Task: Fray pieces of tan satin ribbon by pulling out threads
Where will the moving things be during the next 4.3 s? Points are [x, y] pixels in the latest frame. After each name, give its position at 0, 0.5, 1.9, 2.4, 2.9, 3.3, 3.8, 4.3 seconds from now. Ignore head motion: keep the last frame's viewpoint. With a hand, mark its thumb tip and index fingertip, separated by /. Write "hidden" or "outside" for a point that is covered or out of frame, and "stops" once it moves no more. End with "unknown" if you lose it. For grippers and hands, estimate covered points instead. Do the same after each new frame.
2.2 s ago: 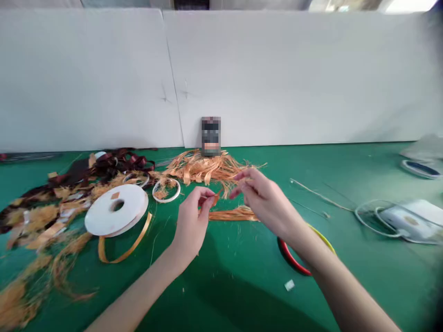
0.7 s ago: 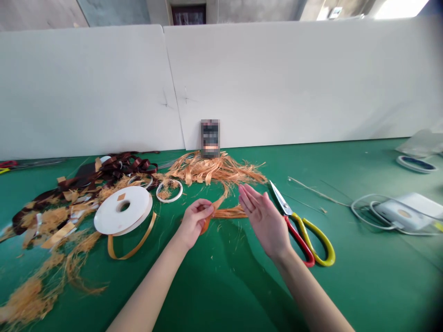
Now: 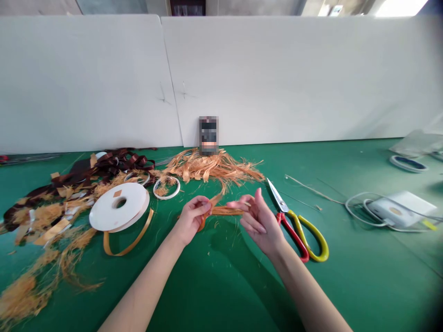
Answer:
tan satin ribbon piece with frayed end: [207, 210] [206, 210] [200, 214] [201, 213] [203, 213] [198, 215] [199, 215] [205, 217]
left hand: [211, 205]/[207, 203] [207, 204]/[204, 201] [201, 204]/[198, 197] [201, 202]/[198, 196] [202, 206]/[200, 198] [200, 203]/[197, 195] [204, 203]/[201, 198] [213, 205]/[207, 202]
right hand: [256, 187]/[242, 203] [248, 194]/[236, 197] [236, 198]/[216, 205] [251, 194]/[246, 221] [251, 192]/[239, 189] [232, 204]/[207, 237] [252, 192]/[235, 190] [238, 201]/[228, 244]

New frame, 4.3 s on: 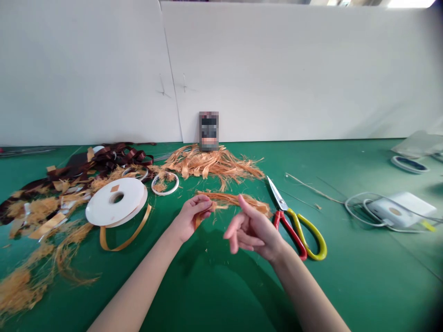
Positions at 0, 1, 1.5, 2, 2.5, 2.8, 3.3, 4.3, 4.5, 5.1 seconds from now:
tan satin ribbon piece with frayed end: [203, 214] [194, 211] [198, 212] [201, 218] [193, 212] [199, 214] [194, 212] [201, 215] [202, 218] [202, 212]
left hand: [211, 201]/[206, 199] [198, 198]/[196, 188] [204, 199]/[201, 192] [212, 207]/[210, 197] [196, 197]/[195, 189] [208, 203]/[205, 193] [200, 198]/[197, 191] [214, 206]/[210, 197] [218, 208]/[213, 200] [212, 204]/[207, 196]
right hand: [237, 198]/[226, 241] [233, 196]/[215, 212] [242, 194]/[229, 233] [255, 188]/[233, 186] [227, 204]/[203, 251] [249, 189]/[227, 187] [227, 202]/[203, 239] [253, 188]/[229, 189] [262, 189]/[249, 192] [249, 189]/[226, 202]

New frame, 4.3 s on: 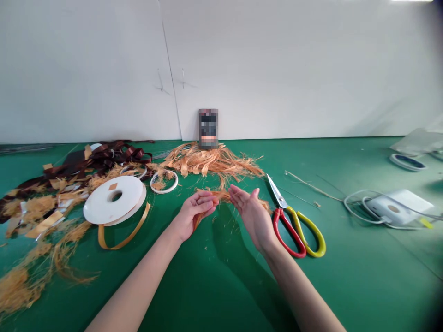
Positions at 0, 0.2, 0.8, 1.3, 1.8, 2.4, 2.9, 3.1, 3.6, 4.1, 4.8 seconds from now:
tan satin ribbon piece with frayed end: [201, 213] [202, 216] [202, 210] [206, 218] [216, 191] [214, 192] [216, 190] [209, 196] stops
left hand: [214, 204]/[209, 195] [218, 206]/[213, 198] [212, 202]/[207, 194] [223, 212]/[219, 204] [220, 195]/[216, 188] [219, 189]/[212, 183] [218, 188]/[212, 182] [217, 190]/[211, 184] [214, 184]/[207, 178] [214, 188]/[208, 182] [212, 192]/[206, 187]
right hand: [253, 186]/[229, 186] [262, 187]/[249, 190] [249, 187]/[225, 200] [274, 179]/[243, 182] [232, 189]/[222, 216] [231, 189]/[225, 217] [230, 186]/[217, 235] [240, 172]/[228, 179] [236, 172]/[221, 183] [234, 174]/[219, 186] [247, 161]/[226, 165]

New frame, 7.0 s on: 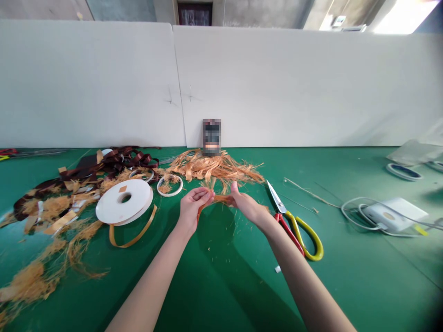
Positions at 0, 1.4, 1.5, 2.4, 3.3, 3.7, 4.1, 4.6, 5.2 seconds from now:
tan satin ribbon piece with frayed end: [207, 199] [206, 216] [210, 218] [229, 223] [218, 219] [220, 223] [217, 216] [218, 216] [219, 220]
left hand: [213, 194]/[206, 191] [209, 192]/[203, 189] [210, 193]/[204, 190] [231, 218]/[228, 204] [222, 205]/[215, 183] [224, 210]/[216, 184] [220, 207]/[212, 180] [220, 207]/[210, 178] [222, 211]/[211, 178]
right hand: [228, 180]/[221, 202] [237, 185]/[227, 188] [241, 184]/[234, 177] [253, 180]/[225, 177] [237, 186]/[224, 224] [251, 182]/[225, 180] [242, 186]/[228, 220] [253, 181]/[228, 223] [260, 179]/[228, 188]

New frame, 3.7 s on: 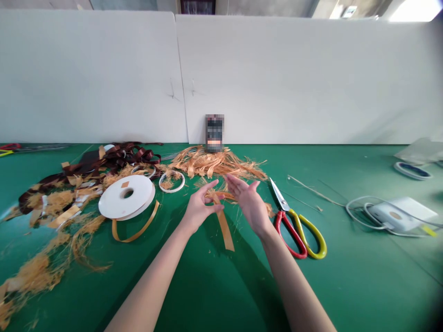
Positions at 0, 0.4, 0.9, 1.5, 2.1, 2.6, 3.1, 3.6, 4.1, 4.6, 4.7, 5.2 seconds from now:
tan satin ribbon piece with frayed end: [223, 219] [220, 213] [220, 213] [222, 217] [222, 218] [220, 213] [219, 212] [220, 210] [221, 215] [215, 206] [212, 203] [215, 207]
left hand: [227, 207]/[219, 181] [223, 204]/[215, 176] [223, 204]/[213, 174] [225, 208]/[214, 174] [224, 208]/[213, 175] [222, 204]/[207, 170] [220, 201]/[206, 169] [222, 205]/[210, 172] [223, 206]/[212, 173] [212, 196]/[204, 171] [214, 198]/[206, 172] [217, 203]/[211, 174]
right hand: [256, 179]/[228, 176] [246, 183]/[231, 217] [257, 178]/[231, 220] [265, 176]/[231, 185] [258, 178]/[228, 180] [239, 184]/[228, 200] [257, 179]/[237, 222] [269, 176]/[233, 181] [247, 183]/[226, 187] [256, 181]/[225, 209] [254, 181]/[224, 195] [271, 176]/[244, 204]

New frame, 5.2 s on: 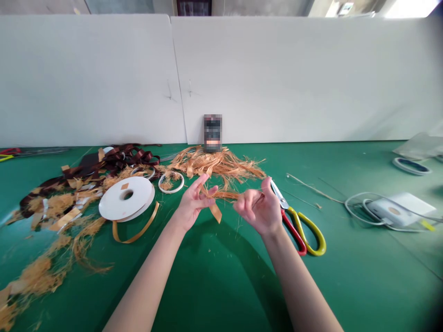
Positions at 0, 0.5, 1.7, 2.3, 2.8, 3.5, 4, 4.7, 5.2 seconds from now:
tan satin ribbon piece with frayed end: [213, 207] [220, 219] [211, 222] [210, 222] [209, 222] [214, 222] [207, 221] [213, 221] [208, 219]
left hand: [216, 202]/[209, 174] [221, 208]/[216, 177] [215, 195]/[216, 192] [213, 199]/[214, 190] [212, 200]/[214, 191] [212, 201]/[214, 193] [205, 196]/[202, 188] stops
right hand: [268, 174]/[241, 203] [259, 175]/[231, 173] [257, 175]/[229, 179] [251, 170]/[225, 177] [234, 178]/[224, 199] [232, 180]/[228, 193] [227, 182]/[220, 215] [226, 180]/[226, 211] [224, 179]/[214, 234]

